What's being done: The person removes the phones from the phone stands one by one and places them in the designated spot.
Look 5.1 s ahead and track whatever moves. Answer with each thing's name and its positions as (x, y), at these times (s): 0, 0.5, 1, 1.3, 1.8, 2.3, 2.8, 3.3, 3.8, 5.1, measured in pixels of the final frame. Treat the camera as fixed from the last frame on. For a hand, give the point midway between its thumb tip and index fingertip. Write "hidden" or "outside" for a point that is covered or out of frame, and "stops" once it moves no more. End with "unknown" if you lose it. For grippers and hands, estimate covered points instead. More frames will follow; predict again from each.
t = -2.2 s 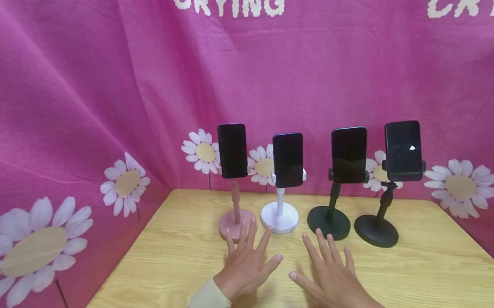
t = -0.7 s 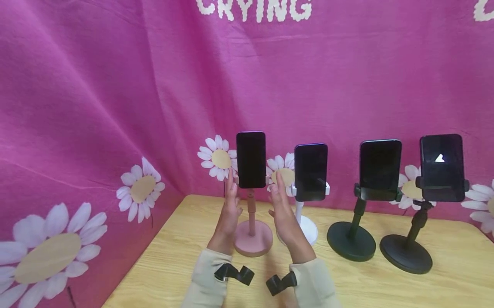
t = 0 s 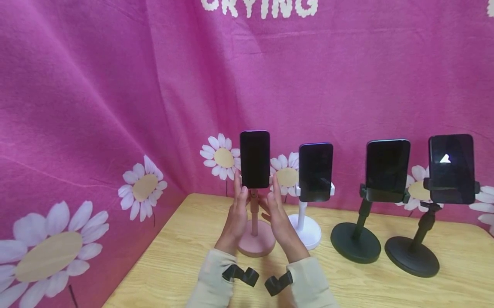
smartphone with magenta edges: (255, 159) (259, 163) (270, 176) (285, 186) (317, 204) (322, 203) (323, 203) (322, 203) (323, 204) (330, 211)
pink phone stand: (255, 216) (257, 221) (267, 239) (280, 249) (306, 268) (311, 270) (308, 270) stops
left hand: (245, 178) (248, 179) (265, 186) (278, 196) (308, 214) (313, 212) (309, 223) (297, 228) stops
right hand: (274, 182) (274, 185) (279, 194) (289, 206) (316, 232) (326, 199) (320, 192) (319, 193) (321, 193) (325, 196)

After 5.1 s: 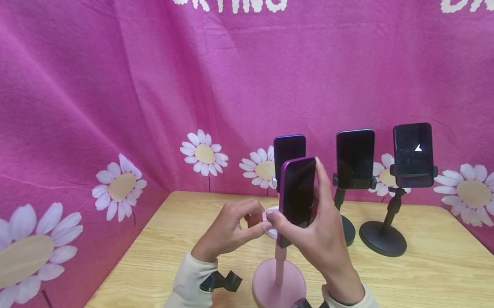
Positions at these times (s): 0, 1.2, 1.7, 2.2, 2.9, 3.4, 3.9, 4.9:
smartphone with magenta edges: (297, 200) (298, 201) (338, 208) (360, 231) (355, 282) stops
pink phone stand: (280, 259) (280, 259) (281, 259) (282, 257) (281, 256) (282, 257) (281, 257) (272, 245)
left hand: (269, 221) (272, 221) (273, 222) (273, 222) (273, 221) (272, 222) (272, 221) (264, 209)
right hand: (294, 186) (299, 192) (338, 194) (353, 215) (347, 257) (345, 263) (341, 264) (340, 264)

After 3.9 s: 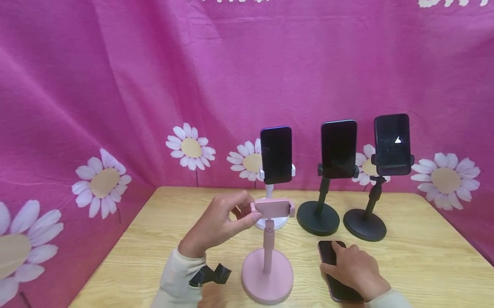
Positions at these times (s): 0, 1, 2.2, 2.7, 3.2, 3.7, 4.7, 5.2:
pink phone stand: (269, 246) (261, 236) (233, 216) (227, 209) (220, 197) (220, 191) stops
left hand: (260, 212) (251, 201) (220, 185) (214, 179) (208, 167) (209, 161) (208, 162) (233, 167)
right hand: (326, 251) (325, 251) (325, 252) (325, 253) (325, 254) (326, 254) (325, 249) (298, 202)

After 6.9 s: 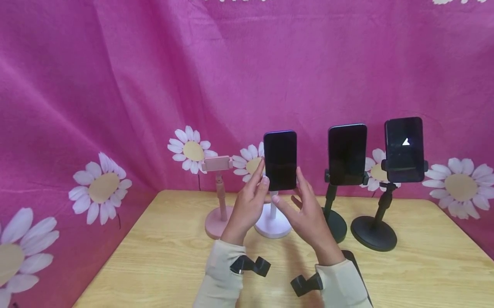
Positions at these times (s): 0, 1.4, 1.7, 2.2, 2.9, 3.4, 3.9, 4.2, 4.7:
smartphone with blue edges: (280, 161) (279, 175) (280, 178) (281, 184) (284, 197) stops
white phone stand: (273, 207) (274, 220) (273, 223) (275, 230) (276, 243) stops
left hand: (269, 168) (267, 170) (269, 174) (271, 190) (271, 202) (270, 205) (269, 214) (268, 216) (266, 218)
right hand: (287, 181) (292, 186) (293, 189) (294, 195) (296, 209) (292, 182) (282, 184) stops

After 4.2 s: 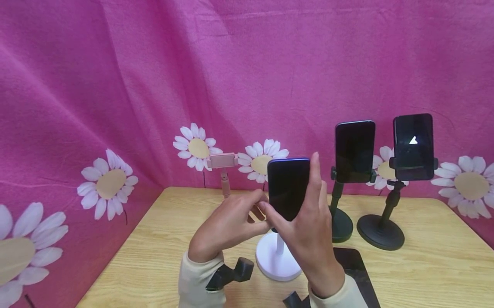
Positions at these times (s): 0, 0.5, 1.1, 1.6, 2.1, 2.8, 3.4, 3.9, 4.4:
smartphone with blue edges: (290, 195) (292, 195) (295, 196) (295, 197) (297, 200) (294, 202) (291, 203) (301, 202) (320, 201)
white phone stand: (280, 241) (280, 241) (281, 242) (281, 243) (280, 245) (280, 245) (280, 246) (280, 240) (278, 226)
left hand: (274, 213) (272, 216) (273, 217) (273, 217) (273, 218) (273, 216) (273, 214) (275, 212) (273, 202)
right hand: (287, 183) (290, 181) (291, 181) (293, 182) (295, 184) (292, 186) (289, 188) (296, 190) (314, 188)

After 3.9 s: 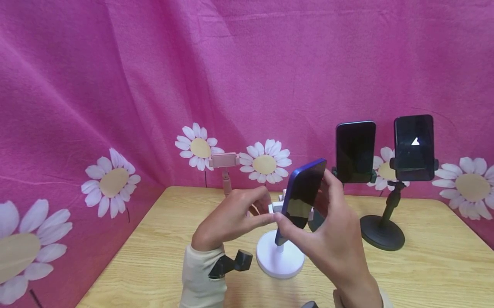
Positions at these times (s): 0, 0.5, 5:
smartphone with blue edges: (301, 201) (320, 201) (390, 281)
white phone stand: (280, 239) (279, 225) (277, 202)
left hand: (275, 211) (273, 201) (266, 172)
right hand: (297, 189) (315, 188) (367, 240)

